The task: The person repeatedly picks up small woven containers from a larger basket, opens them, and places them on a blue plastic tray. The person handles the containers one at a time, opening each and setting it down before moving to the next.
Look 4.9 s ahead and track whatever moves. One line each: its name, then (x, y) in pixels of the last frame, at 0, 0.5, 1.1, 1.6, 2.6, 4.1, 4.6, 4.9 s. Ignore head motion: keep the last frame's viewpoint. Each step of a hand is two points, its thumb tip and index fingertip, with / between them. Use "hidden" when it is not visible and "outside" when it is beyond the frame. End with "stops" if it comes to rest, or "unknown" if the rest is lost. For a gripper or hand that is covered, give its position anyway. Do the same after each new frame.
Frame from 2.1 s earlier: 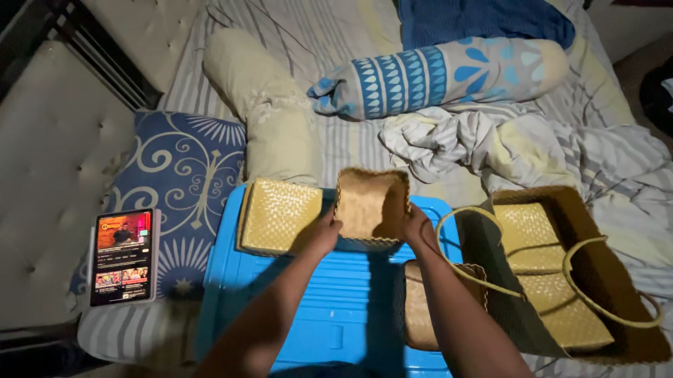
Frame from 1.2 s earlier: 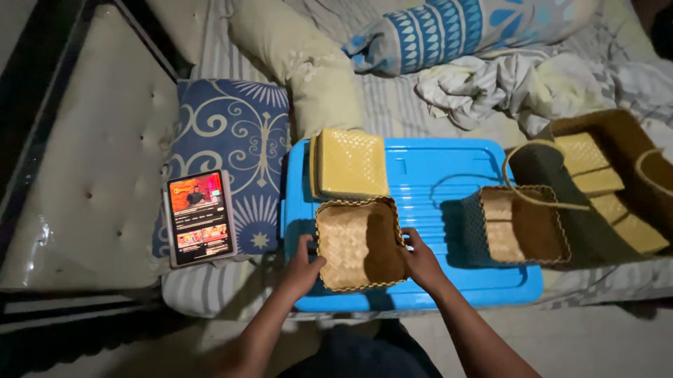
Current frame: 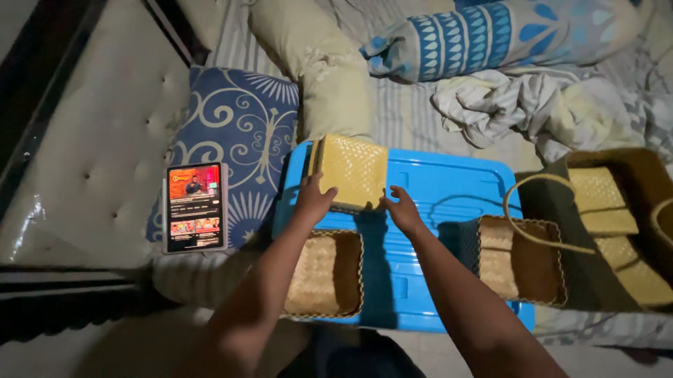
yellow woven lid: (352, 172) (353, 171) (334, 197) (323, 262) (323, 265) (323, 275) stops
yellow woven lid: (327, 179) (327, 179) (327, 179) (327, 179) (327, 179) (356, 165) (410, 197) (448, 246)
left hand: (334, 190)/(318, 173) (330, 186)/(315, 177) (297, 227)/(280, 197) (283, 291)/(268, 260) (288, 293)/(276, 276) (325, 181)/(320, 171) (369, 232)/(349, 196) (410, 284)/(377, 243)
right hand: (383, 199)/(392, 187) (380, 187)/(386, 178) (375, 210)/(382, 208) (360, 277)/(366, 263) (359, 290)/(360, 275) (383, 188)/(385, 178) (457, 227)/(454, 207) (501, 269)/(492, 249)

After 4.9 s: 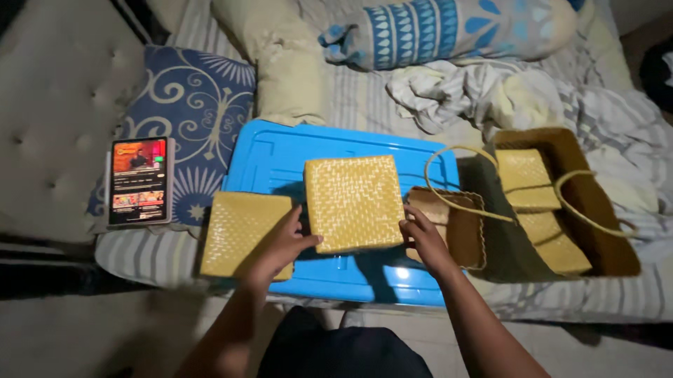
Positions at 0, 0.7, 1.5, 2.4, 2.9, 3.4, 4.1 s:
yellow woven lid: (355, 204) (435, 231) (469, 232) (463, 237) (463, 237) (462, 233) (463, 225)
woven basket with tan interior: (449, 228) (449, 228) (449, 228) (449, 228) (449, 228) (448, 243) (446, 264)
left hand: (320, 239)/(297, 205) (398, 243)/(387, 209) (433, 248)/(419, 218) (428, 257)/(409, 236) (427, 257)/(413, 235) (432, 252)/(409, 231) (424, 240)/(415, 246)
right hand: (403, 223)/(400, 209) (485, 259)/(481, 247) (517, 259)/(512, 248) (507, 262)/(502, 253) (503, 265)/(495, 254) (506, 261)/(494, 254) (506, 255)/(498, 264)

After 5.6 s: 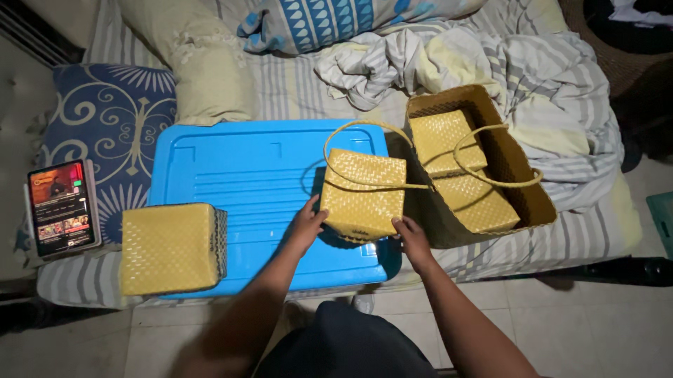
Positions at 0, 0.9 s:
yellow woven lid: (363, 193) (330, 206)
woven basket with tan interior: (360, 234) (331, 248)
left hand: (326, 212)/(318, 197) (283, 220)/(289, 216)
right hand: (395, 220)/(392, 218) (376, 214)/(369, 214)

